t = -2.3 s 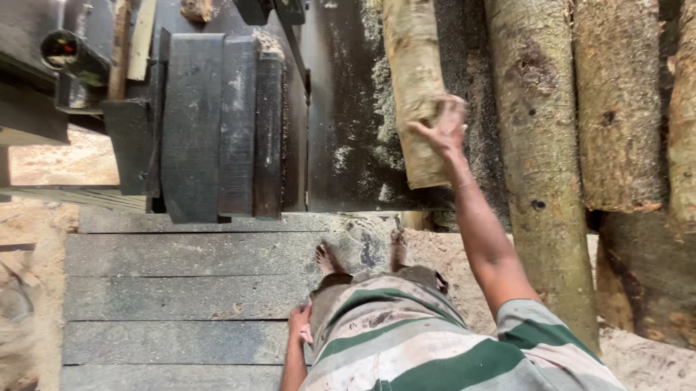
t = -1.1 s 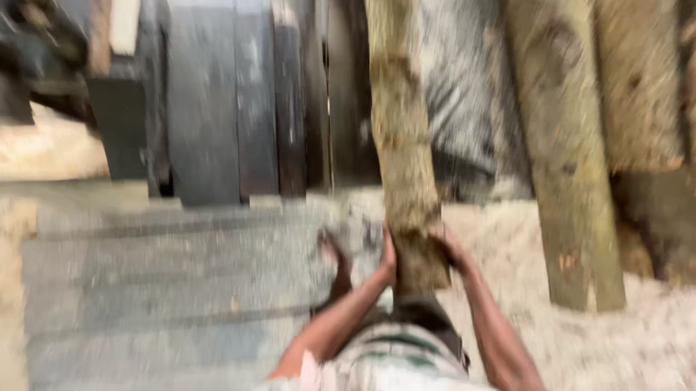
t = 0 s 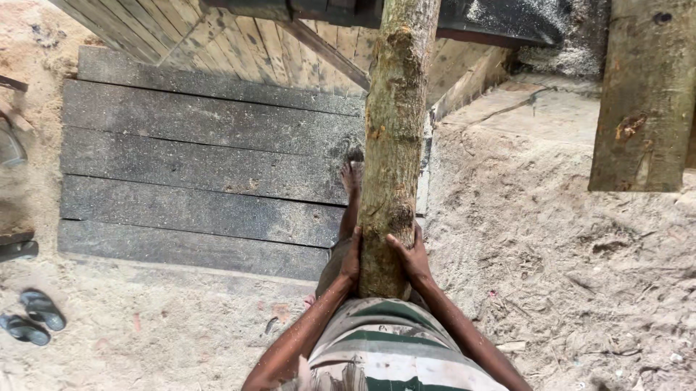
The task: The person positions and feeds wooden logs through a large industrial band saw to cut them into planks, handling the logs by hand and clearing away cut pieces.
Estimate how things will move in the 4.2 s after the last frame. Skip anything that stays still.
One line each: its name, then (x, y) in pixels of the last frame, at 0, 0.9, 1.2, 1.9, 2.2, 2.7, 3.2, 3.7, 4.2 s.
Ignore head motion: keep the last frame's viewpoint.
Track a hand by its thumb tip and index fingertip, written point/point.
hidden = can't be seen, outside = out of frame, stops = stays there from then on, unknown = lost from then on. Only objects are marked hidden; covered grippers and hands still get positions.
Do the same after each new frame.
bark-covered log: (396, 136) (389, 138) (401, 111) (437, 47) (429, 5) outside outside outside outside
left hand: (355, 232)/(377, 235) (353, 226)/(376, 236) (363, 211)/(384, 222) (390, 144)/(409, 149) (385, 102)/(412, 111) (384, 76)/(408, 92) (431, 64)/(383, 74) (435, 16)/(396, 40) outside/(394, 19)
right hand: (392, 244)/(413, 226) (385, 233)/(412, 212) (399, 215)/(416, 197) (425, 148)/(454, 132) (417, 103)/(448, 88) (420, 71)/(438, 60) (424, 37)/(454, 21) outside outside

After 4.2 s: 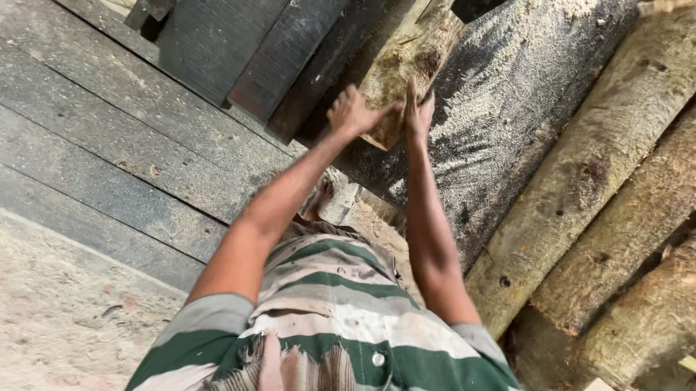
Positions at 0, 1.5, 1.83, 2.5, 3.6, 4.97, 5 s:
bark-covered log: (405, 65) (407, 72) (404, 76) outside outside (210, 299) (208, 298)
left hand: (394, 106)/(355, 96) (288, 227)/(286, 224) (237, 238)/(233, 240) (241, 300)/(242, 310) (246, 250)/(249, 229) outside/(152, 370) outside/(151, 368)
right hand: (411, 85)/(430, 90) (448, 63)/(437, 64) (444, 58)/(444, 63) (342, 178)/(376, 152) (385, 225)/(398, 227) (194, 354)/(241, 329) (196, 351)/(245, 328)

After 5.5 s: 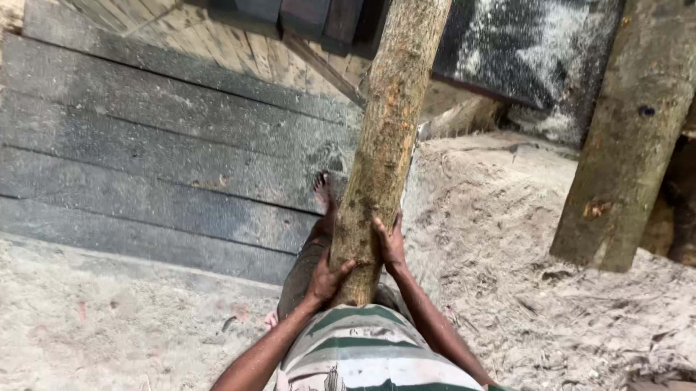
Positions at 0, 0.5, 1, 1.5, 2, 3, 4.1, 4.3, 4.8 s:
bark-covered log: (385, 147) (406, 121) (424, 82) outside outside outside outside outside outside
narrow dark wooden spacer bar: (344, 22) (344, 22) (344, 22) (344, 22) (344, 22) (344, 22) (344, 22) (361, 21) (356, 36)
left hand: (354, 266)/(337, 246) (372, 238)/(355, 225) (388, 196)/(360, 181) (414, 128)/(367, 102) (440, 58)/(390, 41) (442, 8)/(395, 7) (371, 101)/(364, 111) (352, 75)/(351, 83) (346, 132)/(319, 129)
right hand: (378, 223)/(404, 211) (395, 199)/(419, 187) (413, 157)/(432, 149) (419, 78)/(435, 71) (450, 13)/(465, 18) outside outside outside (348, 50)/(368, 30)

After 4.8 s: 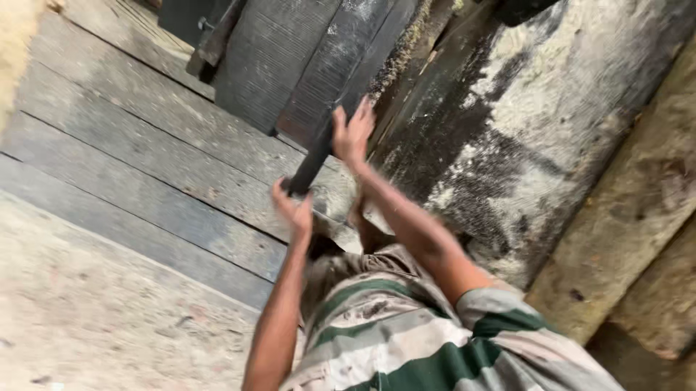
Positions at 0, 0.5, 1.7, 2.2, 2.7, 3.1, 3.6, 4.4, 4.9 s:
bark-covered log: (493, 14) (488, 21) (345, 240) (311, 235) (318, 212) (344, 173) (394, 97) (386, 95) (401, 84)
left hand: (309, 187)/(280, 176) (271, 213)/(253, 214) (254, 281)/(280, 296) (217, 309)/(242, 313) (231, 282)/(255, 292) (258, 238)/(273, 255) (324, 197)/(325, 165) (323, 153)/(342, 126) (326, 137)/(357, 117)
right hand: (337, 108)/(366, 93) (328, 189)/(305, 166) (371, 255)/(403, 241) (325, 217)/(362, 203) (339, 187)/(375, 177) (365, 164)/(388, 160) (331, 160)/(373, 162) (368, 144)/(381, 138) (383, 140)/(390, 129)

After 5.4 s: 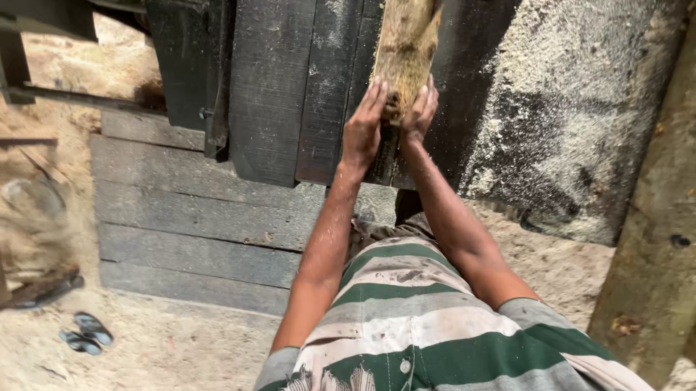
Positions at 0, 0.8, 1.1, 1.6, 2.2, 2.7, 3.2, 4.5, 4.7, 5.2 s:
bark-covered log: (407, 56) (416, 6) outside outside hidden hidden hidden (531, 26) (518, 48) (434, 144)
narrow dark wooden spacer bar: (360, 81) (360, 81) (360, 81) (360, 81) (354, 96) (306, 98) stops
left hand: (366, 110)/(383, 84) outside/(393, 5) (367, 92)/(363, 72) (322, 205)/(324, 202) (327, 221)/(337, 223) (361, 272)/(354, 275) (373, 252)/(369, 256) (364, 265)/(362, 265) (337, 253)/(334, 251) (383, 247)/(379, 232)
right hand: (424, 87)/(430, 74) (468, 132)/(489, 110) (458, 146)/(473, 120) (435, 170)/(462, 127) (342, 141)/(364, 111) (403, 167)/(392, 145) (438, 176)/(428, 158) (469, 161)/(503, 164) (462, 171)/(508, 174) (388, 244)/(399, 230)

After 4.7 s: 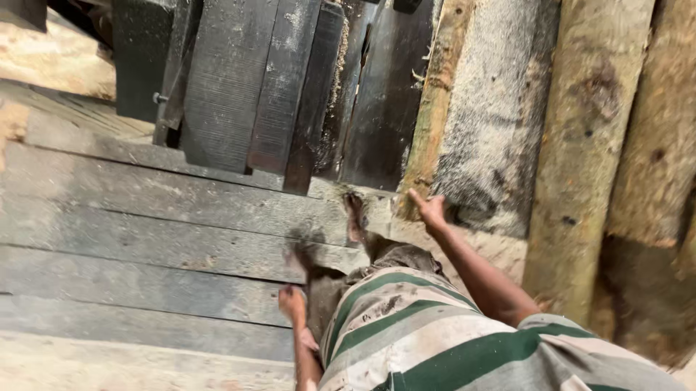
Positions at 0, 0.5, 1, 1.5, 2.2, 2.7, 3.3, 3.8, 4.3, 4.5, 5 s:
bark-covered log: (437, 103) (381, 171) (377, 157) (326, 226) (326, 217) (321, 183) (332, 120) (329, 98) (322, 55) (326, 56) (335, 61)
left hand: (294, 276)/(289, 277) (341, 262)/(336, 251) (352, 236)/(345, 225) (317, 357)/(302, 324) (308, 347)/(291, 307) (307, 298)/(291, 262) (305, 204)/(310, 176) (329, 151)/(303, 125) (267, 202)/(263, 201) (257, 212)/(253, 212) (255, 234)/(248, 229)
right hand: (407, 188)/(440, 195) (348, 254)/(354, 248) (358, 203)/(386, 187) (315, 318)/(339, 288) (313, 309)/(336, 281) (312, 265)/(334, 237) (328, 179)/(339, 159) (339, 93)/(348, 72) (339, 36)/(342, 36) (333, 107)/(349, 89) (343, 130)/(362, 121)

